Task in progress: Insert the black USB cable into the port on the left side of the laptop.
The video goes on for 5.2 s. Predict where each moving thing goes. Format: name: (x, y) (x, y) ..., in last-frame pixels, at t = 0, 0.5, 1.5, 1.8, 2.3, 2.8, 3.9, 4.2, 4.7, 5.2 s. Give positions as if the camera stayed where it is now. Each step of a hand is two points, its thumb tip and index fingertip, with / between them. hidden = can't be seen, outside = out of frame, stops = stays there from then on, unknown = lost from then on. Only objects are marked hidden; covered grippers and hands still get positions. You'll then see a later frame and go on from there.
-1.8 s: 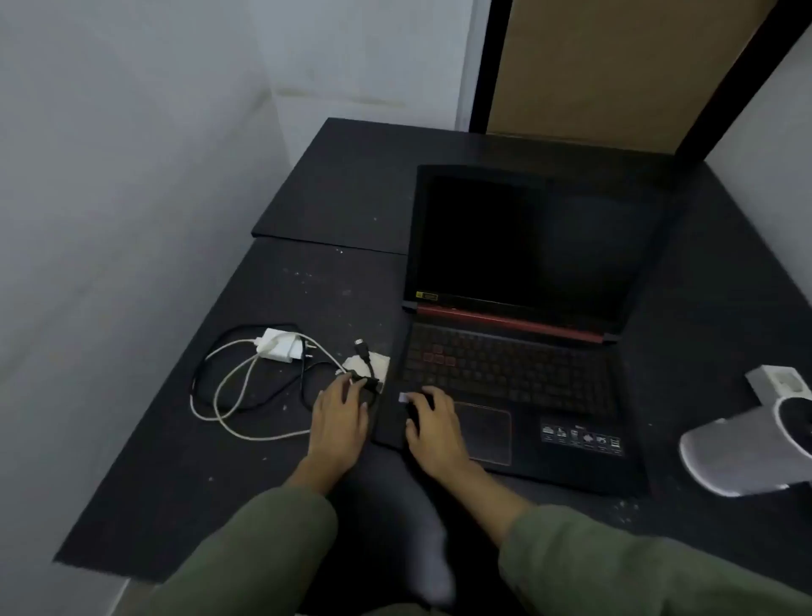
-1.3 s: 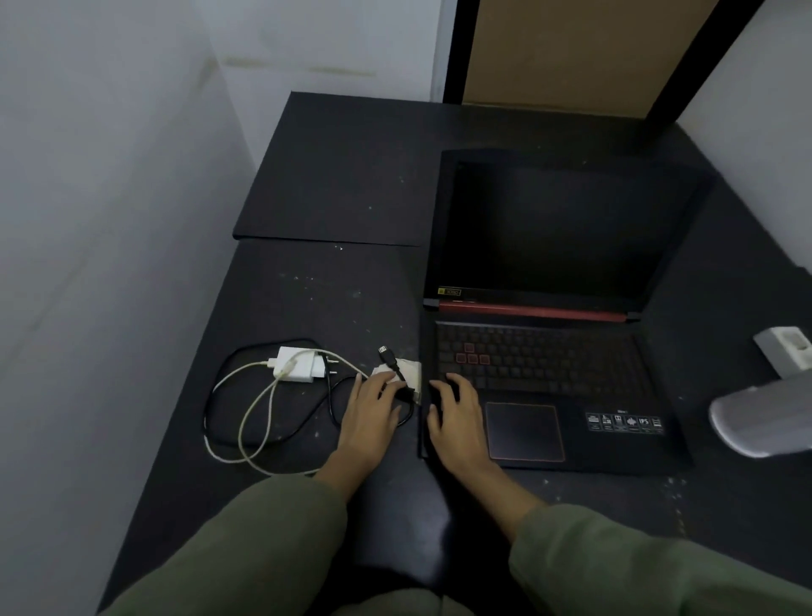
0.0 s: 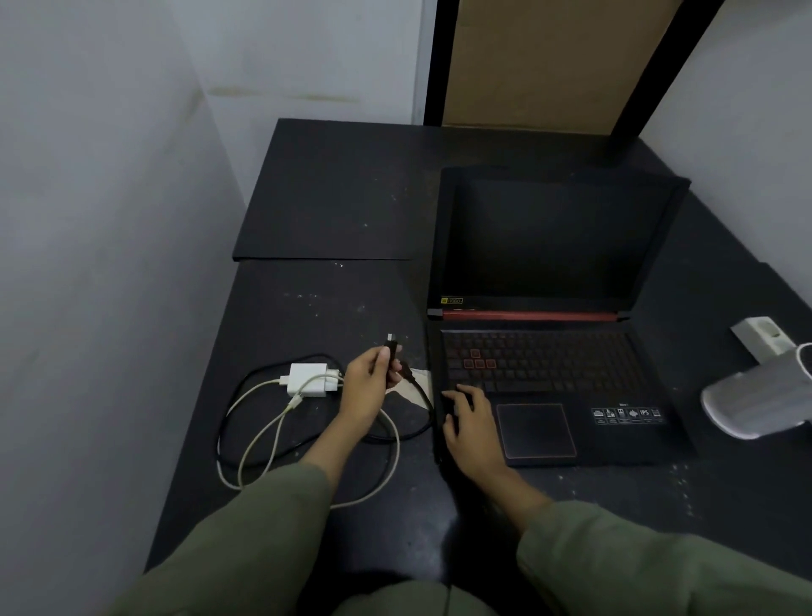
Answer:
black USB cable: (269, 366) (269, 369) (270, 357) (262, 356) (260, 352) (263, 352) (267, 357) (268, 355) stops
left hand: (385, 350)/(401, 350) (397, 348)/(406, 352) (416, 356)/(408, 349) (410, 354)/(404, 346) (414, 359)/(411, 347) (417, 364)/(412, 355) (419, 360)/(417, 349) stops
right hand: (449, 415)/(445, 391) (445, 413)/(442, 390) (441, 370)/(447, 345) (444, 355)/(450, 337) stops

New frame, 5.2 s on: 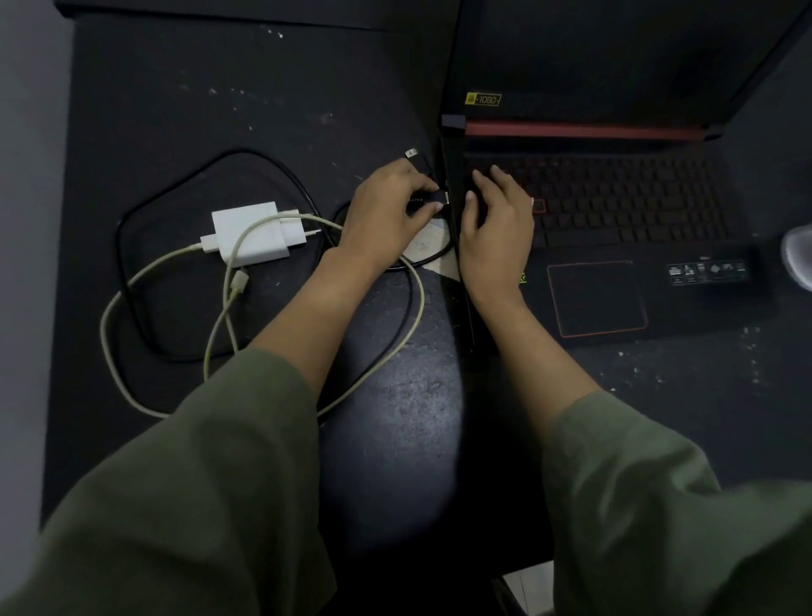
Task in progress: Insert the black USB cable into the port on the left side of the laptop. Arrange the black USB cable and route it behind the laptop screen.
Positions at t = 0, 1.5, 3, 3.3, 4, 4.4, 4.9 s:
black USB cable: (171, 187) (176, 180) (162, 169) (165, 195) (188, 177) (183, 172) (208, 111)
white charger with white cable: (250, 234) (250, 234) (250, 234) (250, 234) (241, 247) (238, 249) (248, 237)
left hand: (439, 201)/(435, 184) (433, 199)/(428, 184) (308, 271)/(305, 249) (254, 300)/(259, 283) (215, 298)/(236, 297) (220, 302)/(249, 316) (208, 293)/(193, 273)
right hand: (476, 190)/(480, 170) (473, 193)/(478, 171) (378, 292)/(376, 260) (367, 297)/(368, 293) (361, 192)/(355, 193) (345, 147)/(322, 149) outside

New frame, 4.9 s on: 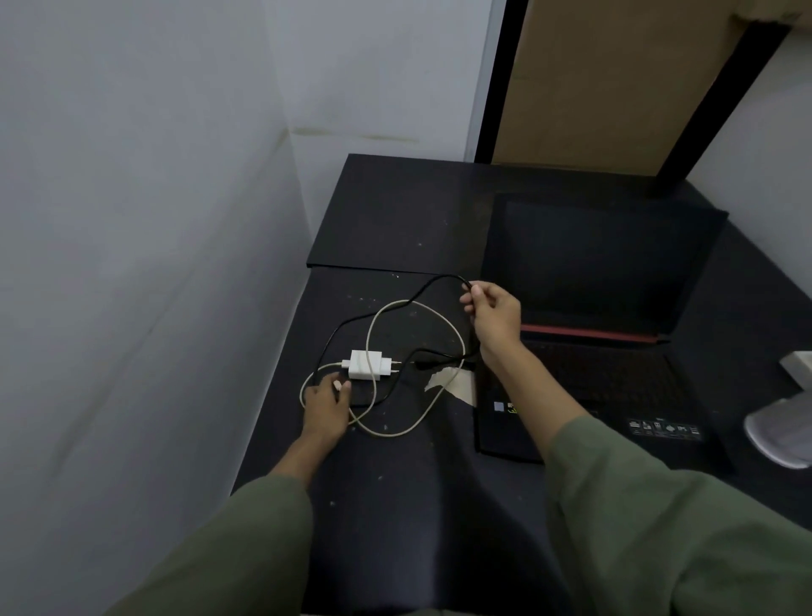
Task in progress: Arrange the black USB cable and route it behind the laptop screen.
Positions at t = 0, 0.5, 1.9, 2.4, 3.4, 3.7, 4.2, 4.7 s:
black USB cable: (372, 315) (368, 320) (315, 215) (336, 182) (348, 98) (344, 63) (360, 69) (348, 81)
left hand: (346, 384)/(338, 377) (334, 377)/(315, 380) (311, 191)/(328, 204) (299, 181)/(324, 193) (291, 197)/(320, 211) (292, 183)/(327, 194) (345, 200)/(360, 206) (368, 226)/(365, 221)
right hand: (476, 288)/(462, 287) (475, 293)/(461, 291) (443, 319)/(435, 317) (406, 274)/(420, 261) (403, 149)/(401, 156) (399, 116)/(401, 124) (395, 140)/(392, 151) (373, 166)/(376, 171)

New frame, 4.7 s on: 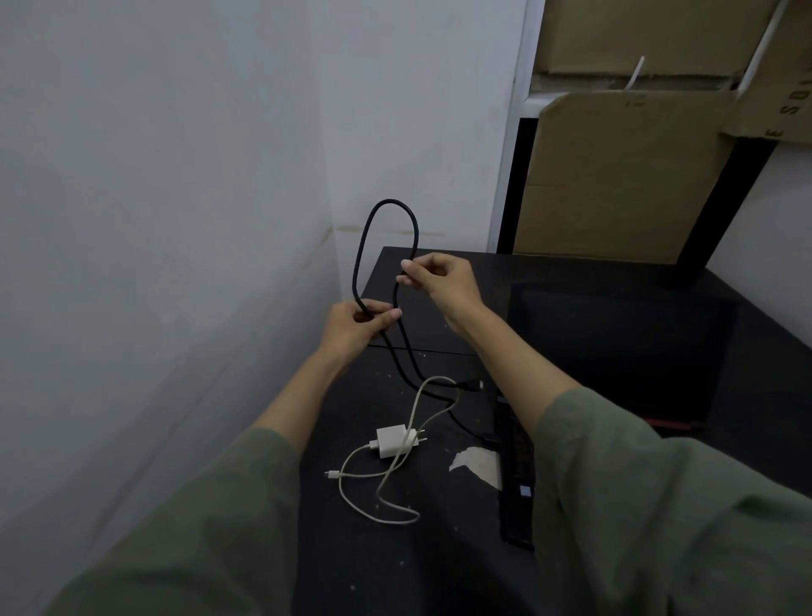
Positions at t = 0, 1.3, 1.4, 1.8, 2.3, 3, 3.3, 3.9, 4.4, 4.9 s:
black USB cable: (387, 202) (362, 271) (362, 274) (361, 282) (373, 275) (399, 240) (436, 192) (609, 184) (745, 237) outside
left hand: (398, 311)/(396, 307) (372, 300)/(370, 303) (370, 301)/(368, 303) (367, 302)/(364, 303) (375, 294)/(374, 295) (381, 277)/(384, 283) (411, 283)/(410, 297) (503, 268)/(493, 270) (563, 278)/(549, 281) (673, 310)/(660, 287)
right hand: (404, 264)/(406, 269) (420, 382)/(419, 378) (419, 385)/(423, 379) (447, 401)/(445, 392) (424, 378)/(428, 351) (437, 342)/(440, 345) (498, 325)/(499, 333) (628, 300)/(622, 301) (759, 307)/(753, 307) (779, 348)/(771, 346)

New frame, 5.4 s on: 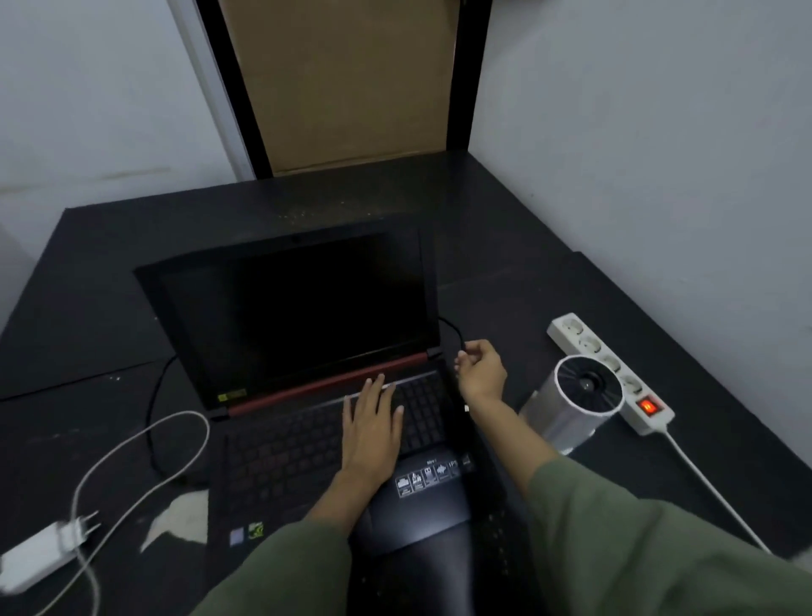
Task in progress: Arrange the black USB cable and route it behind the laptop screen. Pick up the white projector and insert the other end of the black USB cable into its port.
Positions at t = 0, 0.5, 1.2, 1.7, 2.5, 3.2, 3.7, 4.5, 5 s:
black USB cable: (450, 325) (460, 387) (488, 427) (498, 430) (512, 469) stops
white cylindrical projector: (571, 404) (571, 404) (571, 404) (571, 404) (580, 404) (555, 327) (504, 307) (489, 307) (484, 317)
left hand: (397, 404)/(389, 378) (414, 464)/(408, 434) (464, 467)/(453, 437) (461, 467)/(452, 435) (468, 453)/(457, 433) (481, 363)/(490, 359) (443, 351)/(452, 340) stops
right hand: (468, 355)/(462, 353) (490, 435)/(488, 426) (517, 466)/(517, 461) (507, 477)/(512, 477) (535, 435)/(586, 399) (527, 327)/(540, 320) (479, 303)/(492, 299) (488, 272)/(456, 297) (484, 270)/(452, 314)

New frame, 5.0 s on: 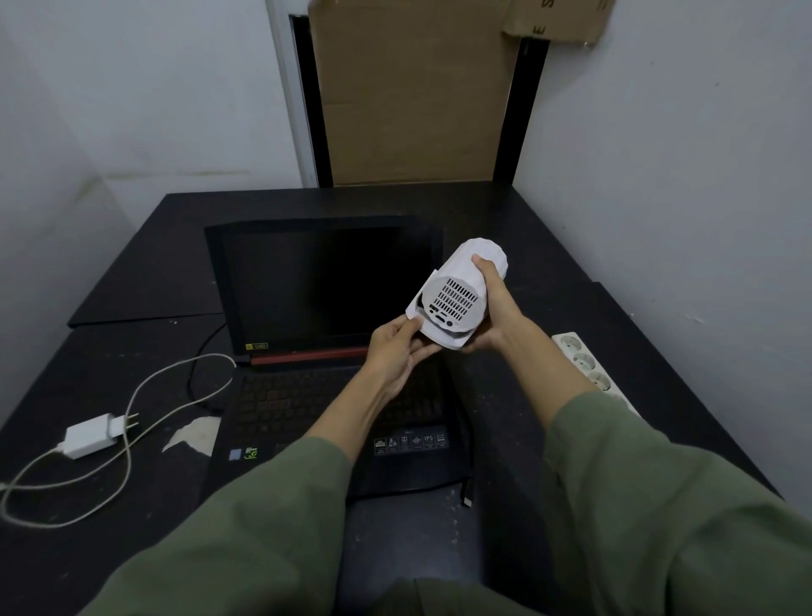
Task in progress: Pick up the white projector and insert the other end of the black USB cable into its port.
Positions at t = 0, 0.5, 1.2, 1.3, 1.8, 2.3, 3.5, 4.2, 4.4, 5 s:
black USB cable: (471, 438) (471, 438) (471, 438) (471, 438) (471, 438) (471, 438) (476, 382) (480, 362) (471, 366) (455, 341)
white cylindrical projector: (458, 292) (456, 302) (452, 311) (452, 309) (451, 315) (472, 325) (547, 374) (524, 361) (515, 358) (506, 346)
left hand: (421, 317)/(436, 312) (419, 325)/(434, 322) (416, 331)/(429, 325) (415, 328)/(427, 321) (418, 332)/(427, 325) (437, 339)/(441, 335) (496, 439)/(503, 435) (466, 365)/(473, 356) (467, 364)/(448, 327) (457, 343)/(463, 339)
right hand: (467, 256)/(441, 295) (467, 266)/(436, 305) (467, 273)/(434, 309) (470, 271)/(430, 305) (471, 274)/(438, 301) (489, 287)/(459, 312) (572, 341)/(543, 358) (553, 327)/(521, 340) (543, 322)/(510, 335) (536, 311)/(498, 326)

